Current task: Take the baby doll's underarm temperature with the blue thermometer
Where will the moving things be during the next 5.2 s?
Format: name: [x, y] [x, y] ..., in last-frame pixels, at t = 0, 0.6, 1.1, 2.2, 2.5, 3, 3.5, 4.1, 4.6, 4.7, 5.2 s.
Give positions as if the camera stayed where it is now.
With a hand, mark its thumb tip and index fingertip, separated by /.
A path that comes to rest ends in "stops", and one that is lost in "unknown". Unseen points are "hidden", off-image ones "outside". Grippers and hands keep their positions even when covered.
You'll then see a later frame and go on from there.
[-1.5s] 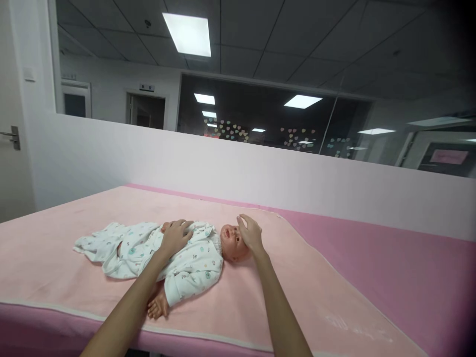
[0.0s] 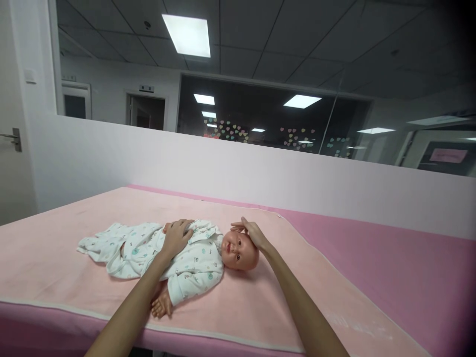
blue-tipped thermometer: hidden hidden hidden [213, 227] [198, 225] [196, 224] [226, 230] [244, 266] [259, 296] stops
left hand: [192, 229]/[195, 223] [195, 240]/[198, 231] [191, 226]/[194, 226] [196, 232]/[201, 227] [190, 226]/[192, 231] [186, 225]/[188, 229] [194, 229]/[198, 225] [214, 235]/[216, 230] [208, 235]/[210, 239] [207, 236]/[209, 239] [210, 236]/[214, 236]
right hand: [240, 219]/[231, 228] [231, 227]/[229, 238] [203, 233]/[200, 235] [233, 222]/[219, 214] [220, 221]/[216, 219] [216, 222]/[214, 218] [247, 238]/[247, 233] [234, 257]/[229, 263] [214, 246]/[211, 244] [214, 245]/[212, 242] [213, 239]/[208, 239]

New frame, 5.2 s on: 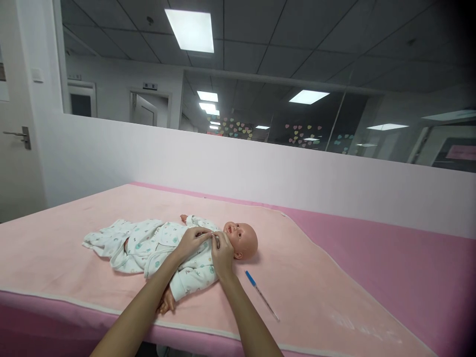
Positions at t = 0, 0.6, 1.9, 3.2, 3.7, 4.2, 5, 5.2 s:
left hand: [212, 233]/[216, 233] [211, 238]/[215, 234] [209, 238]/[210, 237] [195, 230]/[197, 232] [193, 236]/[197, 235] [193, 235]/[197, 234] [194, 238]/[194, 239] [194, 239]/[195, 237]
right hand: [215, 236]/[210, 236] [215, 236]/[211, 235] [217, 237]/[210, 233] [210, 237]/[207, 231] [201, 238]/[198, 240] [199, 238]/[196, 238] stops

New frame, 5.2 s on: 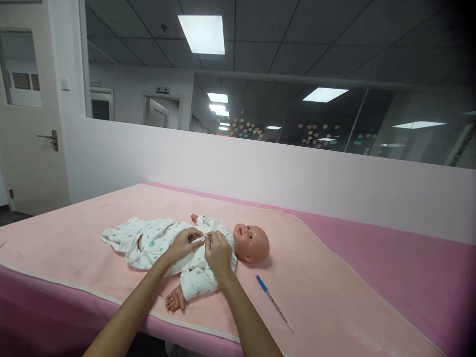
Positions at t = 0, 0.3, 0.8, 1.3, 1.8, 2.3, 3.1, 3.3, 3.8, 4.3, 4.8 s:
left hand: [204, 240]/[205, 239] [202, 236]/[205, 239] [201, 235]/[203, 236] [185, 247]/[189, 243] [186, 247]/[190, 240] [187, 246]/[190, 245] [187, 246]/[188, 245] [186, 245]/[188, 245] [186, 245]/[189, 244] stops
right hand: [209, 237]/[207, 237] [210, 237]/[207, 236] [205, 242]/[203, 241] [196, 242]/[193, 238] [194, 243]/[194, 244] [194, 242]/[194, 243] [197, 240]/[197, 242] [196, 241]/[196, 242] [195, 242]/[195, 243] [195, 241]/[196, 239] [197, 241]/[196, 238]

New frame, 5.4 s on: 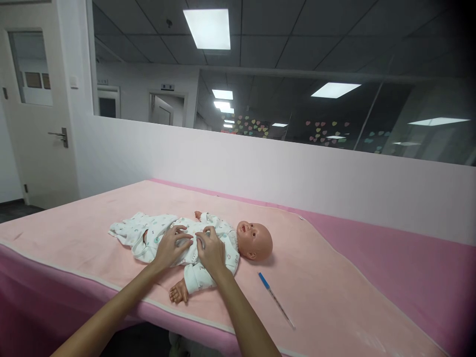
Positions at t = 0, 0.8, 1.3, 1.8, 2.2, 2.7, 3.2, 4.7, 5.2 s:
blue-tipped thermometer: [276, 299] [278, 304] [237, 246] [263, 228] [290, 208] [249, 214] [273, 280] [269, 286] [269, 286]
left hand: [191, 240]/[193, 238] [188, 226]/[188, 218] [217, 236]/[223, 233] [198, 231]/[201, 232] [198, 231]/[200, 233] [197, 232]/[199, 234] [207, 229]/[212, 226] [222, 233]/[225, 235] [222, 234]/[225, 232]
right hand: [201, 239]/[196, 235] [284, 313]/[284, 316] [252, 252]/[246, 259] [273, 186]/[274, 212] [275, 187]/[278, 217] [282, 188]/[297, 217] [282, 278]/[278, 286] [226, 237]/[222, 226] [230, 235]/[228, 226]

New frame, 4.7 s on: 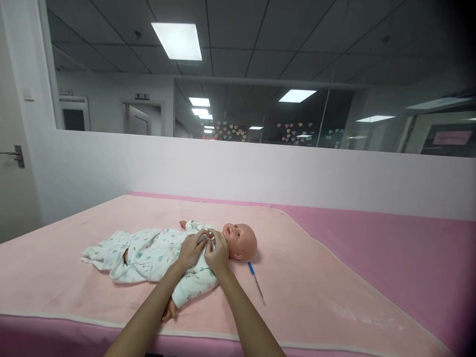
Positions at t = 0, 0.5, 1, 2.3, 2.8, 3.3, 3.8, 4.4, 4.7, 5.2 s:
left hand: [207, 238]/[210, 239] [207, 240]/[210, 236] [205, 237]/[210, 230] [194, 243]/[195, 241] [194, 241]/[196, 240] [194, 242]/[196, 240] [194, 241]/[193, 243] [195, 238]/[198, 239] [192, 241]/[196, 240] [192, 242]/[196, 240]
right hand: [211, 242]/[207, 231] [215, 239]/[213, 230] [211, 240]/[206, 237] [199, 241]/[195, 242] stops

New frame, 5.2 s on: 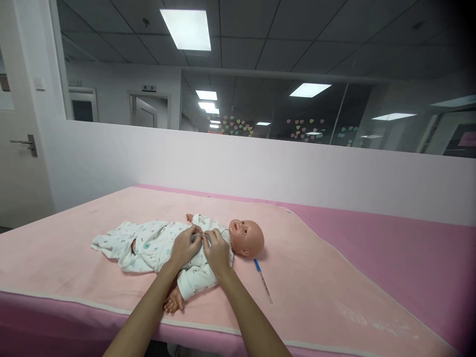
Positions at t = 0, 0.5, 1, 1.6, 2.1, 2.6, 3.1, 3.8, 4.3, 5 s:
blue-tipped thermometer: [263, 280] [263, 280] [263, 280] [263, 280] [263, 280] [263, 280] [263, 280] [263, 280] [260, 277] [255, 272]
left hand: [199, 236]/[203, 235] [201, 236]/[204, 232] [180, 241]/[181, 238] [187, 241]/[189, 238] [183, 237]/[185, 238] [183, 241]/[186, 242] [186, 243]/[191, 241] [185, 241]/[188, 241] [180, 236]/[181, 235] [178, 243]/[184, 239]
right hand: [205, 236]/[203, 236] [206, 235]/[204, 237] [209, 233]/[206, 235] [193, 242]/[186, 236] [192, 242]/[189, 241] [194, 241]/[190, 240] [195, 241]/[191, 240] [195, 241]/[191, 241] [235, 251]/[230, 246] [269, 277]/[265, 281]

